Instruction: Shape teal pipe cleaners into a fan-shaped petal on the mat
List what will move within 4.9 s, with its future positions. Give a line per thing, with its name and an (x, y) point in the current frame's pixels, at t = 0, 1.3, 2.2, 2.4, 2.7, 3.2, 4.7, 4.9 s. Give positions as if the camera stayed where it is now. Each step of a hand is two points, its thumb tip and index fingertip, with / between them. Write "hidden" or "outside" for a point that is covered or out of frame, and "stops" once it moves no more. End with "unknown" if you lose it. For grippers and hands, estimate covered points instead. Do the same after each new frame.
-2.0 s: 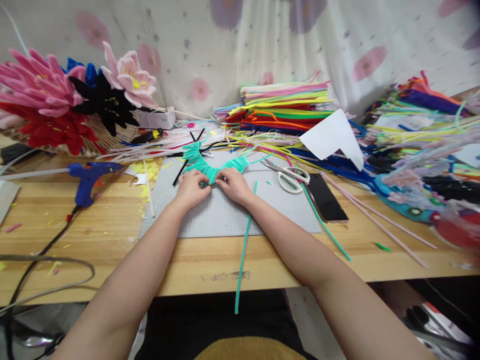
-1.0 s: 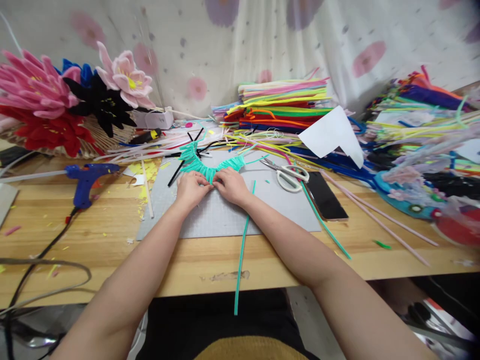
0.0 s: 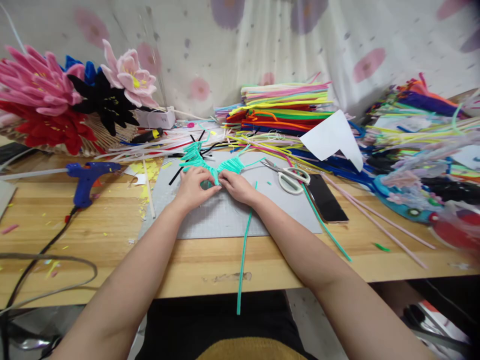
teal pipe cleaner petal: (214, 173) (214, 177) (209, 174) (204, 176) (211, 175) stops
left hand: (219, 187)/(214, 186) (221, 189)/(216, 191) (183, 182)/(180, 192) unknown
right hand: (220, 180)/(220, 184) (217, 180)/(216, 178) (214, 184)/(214, 181) (213, 187)/(212, 184) (214, 187)/(212, 181) (213, 185)/(212, 186) (226, 186)/(234, 178) (226, 183)/(232, 182)

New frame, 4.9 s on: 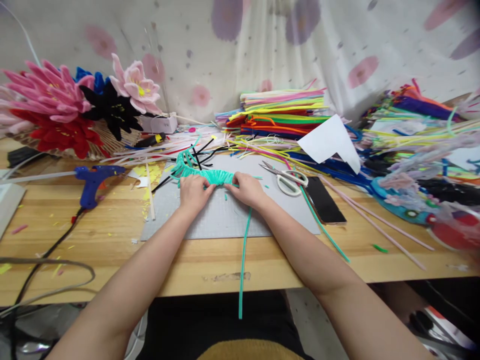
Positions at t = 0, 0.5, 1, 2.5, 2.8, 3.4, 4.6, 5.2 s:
left hand: (215, 184)/(209, 189) (217, 183)/(209, 189) (201, 184)/(199, 189) (206, 175)/(208, 174) (217, 183)/(211, 161) (214, 189)/(219, 183) (212, 191)/(216, 179) (212, 191)/(216, 185)
right hand: (226, 185)/(232, 184) (227, 186)/(230, 187) (234, 183)/(238, 178) (215, 179)/(214, 182) (225, 166)/(223, 175) (229, 182)/(233, 186) (222, 184)/(221, 186) (222, 184)/(221, 186)

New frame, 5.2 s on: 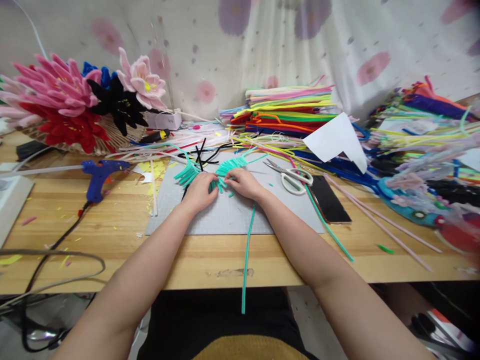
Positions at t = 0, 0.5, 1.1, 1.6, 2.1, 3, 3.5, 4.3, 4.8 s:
teal pipe cleaner petal: (220, 179) (218, 180) (216, 181) (214, 182) (213, 177) (209, 176) (208, 175) (214, 168) (212, 170)
left hand: (216, 188)/(220, 182) (216, 189)/(220, 181) (217, 192)/(217, 170) (218, 197)/(219, 171) (219, 188)/(211, 184) (203, 185)/(204, 186) (190, 181)/(189, 181) (218, 183)/(214, 183) (212, 189)/(210, 191)
right hand: (226, 181)/(224, 183) (220, 182)/(219, 182) (221, 182)/(220, 184) (218, 187)/(217, 188) (218, 181)/(218, 184) (215, 185)/(215, 183) (214, 188)/(214, 183) (220, 182)/(217, 178) (224, 178)/(221, 174)

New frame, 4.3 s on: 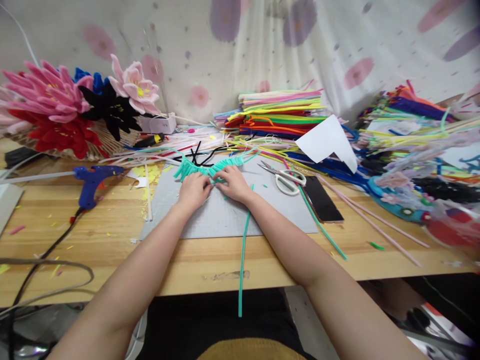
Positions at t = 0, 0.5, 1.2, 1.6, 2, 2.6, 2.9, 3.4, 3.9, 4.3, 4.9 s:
left hand: (213, 186)/(210, 186) (208, 192)/(205, 194) (206, 185)/(207, 189) (204, 189)/(210, 183) (206, 196)/(213, 186) (204, 197)/(213, 186) (204, 197)/(212, 184) (203, 194)/(210, 181) (204, 189)/(207, 180) stops
right hand: (215, 185)/(213, 181) (219, 181)/(216, 177) (208, 191)/(204, 182) (215, 176)/(216, 181) (214, 180)/(217, 181) (213, 182)/(214, 184) (215, 187)/(213, 187) (212, 186)/(211, 187) (209, 189)/(209, 190) (210, 184)/(211, 186) (207, 188)/(207, 183)

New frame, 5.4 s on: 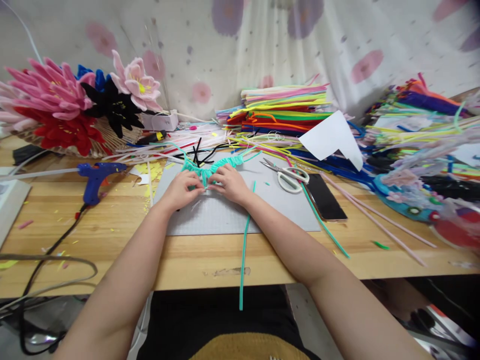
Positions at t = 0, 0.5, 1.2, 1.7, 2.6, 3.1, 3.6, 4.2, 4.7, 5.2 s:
left hand: (206, 189)/(203, 193) (186, 191)/(179, 195) (200, 179)/(205, 179) (205, 183)/(212, 176) (206, 193)/(213, 176) (205, 193)/(214, 178) (201, 194)/(204, 164) (206, 192)/(210, 172) (207, 186)/(204, 186) (207, 185)/(207, 188)
right hand: (208, 188)/(209, 183) (217, 181)/(214, 179) (206, 190)/(205, 190) (219, 178)/(217, 178) (216, 187)/(216, 188) (211, 187)/(211, 189) (212, 185)/(211, 186) (211, 188)/(211, 190) (212, 183)/(212, 184) (208, 189)/(209, 182)

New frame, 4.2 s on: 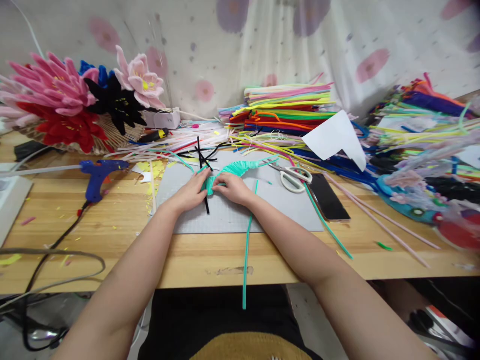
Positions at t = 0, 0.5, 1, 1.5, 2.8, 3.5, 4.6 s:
teal pipe cleaner petal: (214, 177) (215, 175) (216, 174) (216, 172) (218, 170) (218, 181) (242, 176)
black pipe cleaner sprig: (201, 159) (201, 159) (201, 159) (201, 159) (201, 159) (201, 159) (201, 145)
left hand: (208, 191)/(212, 171) (209, 185)/(207, 184) (209, 184)/(210, 187) (195, 190)/(190, 193) (213, 179)/(213, 181) (213, 185)/(217, 171) (191, 142)/(190, 142)
right hand: (213, 187)/(213, 188) (215, 181)/(214, 183) (210, 188)/(211, 180) (217, 183)/(217, 179) (215, 184)/(212, 180) (218, 177)/(219, 178) (255, 158)/(253, 162)

